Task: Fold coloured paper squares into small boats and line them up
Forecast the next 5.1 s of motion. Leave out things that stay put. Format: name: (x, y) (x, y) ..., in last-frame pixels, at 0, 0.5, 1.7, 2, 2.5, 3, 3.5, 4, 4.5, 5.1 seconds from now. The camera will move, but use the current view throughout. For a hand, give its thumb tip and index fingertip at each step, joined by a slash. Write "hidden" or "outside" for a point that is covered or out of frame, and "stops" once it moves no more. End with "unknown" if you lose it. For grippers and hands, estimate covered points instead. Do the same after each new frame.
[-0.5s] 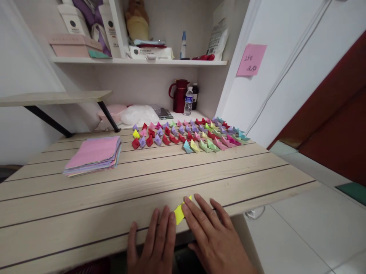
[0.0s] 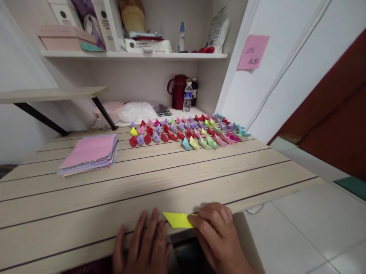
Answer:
yellow paper boat: (181, 221) (189, 172) (156, 162) (155, 162) (159, 161) (163, 164) (166, 167) (168, 167) (166, 167) (162, 168)
right hand: (199, 222)/(188, 219) (190, 180)/(196, 186) (164, 149)/(160, 157) (158, 160)/(161, 157) (165, 159)/(166, 161) (171, 160)/(169, 162) (171, 161)/(168, 163) (174, 166)/(166, 158) (174, 167)/(165, 164) (170, 168)/(161, 167)

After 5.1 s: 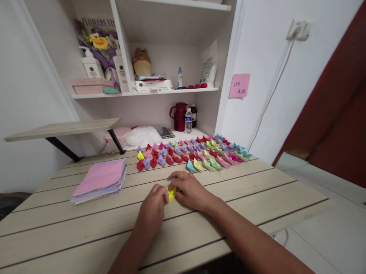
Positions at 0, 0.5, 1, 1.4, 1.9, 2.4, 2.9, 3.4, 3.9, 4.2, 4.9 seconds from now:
yellow paper boat: (171, 193) (173, 191) (176, 195) (177, 197) (178, 193) (174, 191) (173, 192) (175, 180) (175, 181) (177, 181) (179, 180)
left hand: (162, 198)/(167, 205) (161, 197)/(170, 188) (169, 199)/(174, 202) (171, 200)/(174, 204) (166, 198)/(170, 201) (162, 197)/(167, 198) (162, 197)/(168, 194) (158, 189)/(154, 174) (157, 191)/(158, 181) (159, 194)/(161, 186) (161, 197)/(165, 189)
right hand: (178, 193)/(169, 191) (178, 189)/(174, 190) (177, 191)/(176, 192) (179, 193)/(176, 193) (188, 184)/(180, 183) (187, 188)/(182, 184) (185, 190)/(181, 191) (186, 186)/(182, 184) (183, 191)/(181, 185) (180, 192)/(179, 187) (192, 183)/(188, 179)

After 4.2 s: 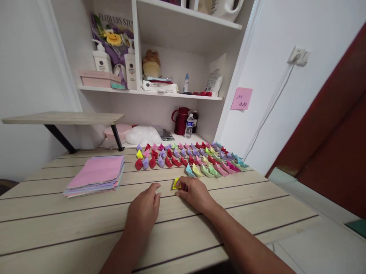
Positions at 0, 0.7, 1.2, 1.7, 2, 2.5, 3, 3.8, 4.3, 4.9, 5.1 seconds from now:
yellow paper boat: (176, 183) (178, 182) (181, 180) (181, 181) (181, 180) (180, 179) (175, 176) (180, 173) stops
left hand: (157, 194)/(159, 187) (158, 198)/(163, 190) (167, 193)/(174, 186) (168, 194)/(176, 188) (169, 194)/(177, 188) (169, 194)/(178, 188) (169, 194)/(179, 184) (173, 186)/(179, 177) (173, 188)/(179, 182) stops
right hand: (178, 195)/(178, 190) (191, 187)/(187, 183) (192, 187)/(187, 180) (191, 190)/(188, 181) (185, 191)/(188, 186) (184, 189)/(186, 187) (183, 182)/(185, 183) (187, 184)/(186, 178) (189, 182)/(191, 180) (187, 184)/(188, 180) (187, 184)/(188, 179)

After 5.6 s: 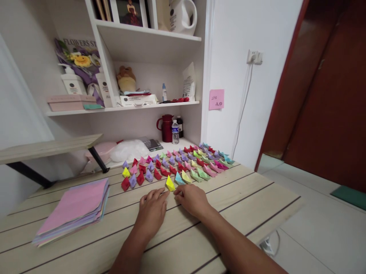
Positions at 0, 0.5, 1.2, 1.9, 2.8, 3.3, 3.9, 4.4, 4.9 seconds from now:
left hand: (163, 203)/(171, 193) (162, 202)/(168, 193) (161, 211)/(168, 201) (88, 206)/(87, 194) (87, 219)/(87, 207) (87, 221)/(88, 208) (86, 219)/(88, 207) (84, 219)/(83, 210) (83, 221)/(84, 208)
right hand: (177, 199)/(178, 192) (169, 216)/(174, 214) stops

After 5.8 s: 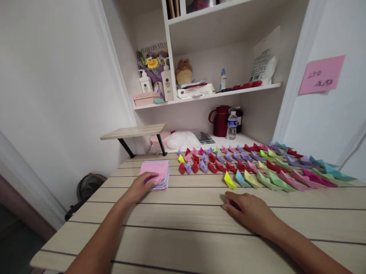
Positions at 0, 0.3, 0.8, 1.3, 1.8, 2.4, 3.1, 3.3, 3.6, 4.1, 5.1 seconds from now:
pink paper square: (154, 172) (155, 172) (164, 177) (223, 237) outside outside (258, 252) (258, 252) (257, 258) outside (243, 257)
left hand: (158, 181)/(158, 175) (160, 178)/(157, 173) (167, 193)/(170, 197) (202, 241)/(207, 222) outside/(252, 260) outside/(250, 272) (223, 247)/(218, 219) (242, 270)/(254, 250) outside/(263, 269) outside outside
right hand: (227, 205)/(232, 209) (226, 205)/(232, 209) (231, 194)/(230, 199) outside/(241, 234) outside/(270, 268) outside/(282, 272) (280, 257)/(271, 218) (281, 258)/(266, 225) outside/(268, 239) outside/(276, 269) (256, 241)/(271, 252)

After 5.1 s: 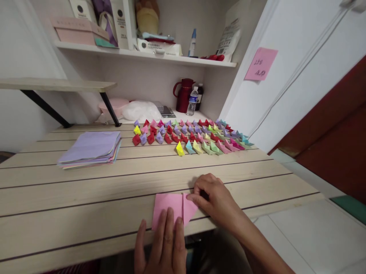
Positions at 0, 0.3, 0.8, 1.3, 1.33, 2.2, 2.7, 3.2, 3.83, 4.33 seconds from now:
pink paper square: (175, 210) (174, 210) (174, 202) (175, 200) (175, 200) (181, 223) (232, 228) (192, 218) (189, 215) (182, 211)
left hand: (176, 238)/(182, 220) (180, 235)/(183, 216) (179, 229)/(184, 208) (175, 228)/(184, 208) (175, 228)/(184, 208) (175, 243)/(180, 230) unknown
right hand: (188, 195)/(197, 199) (187, 196)/(197, 198) (195, 229)/(189, 199) (196, 231)/(192, 198) (197, 229)/(193, 198) (210, 227)/(197, 220) (219, 188)/(224, 191) (166, 205)/(168, 203) (204, 238)/(189, 213) (190, 210)/(193, 205)

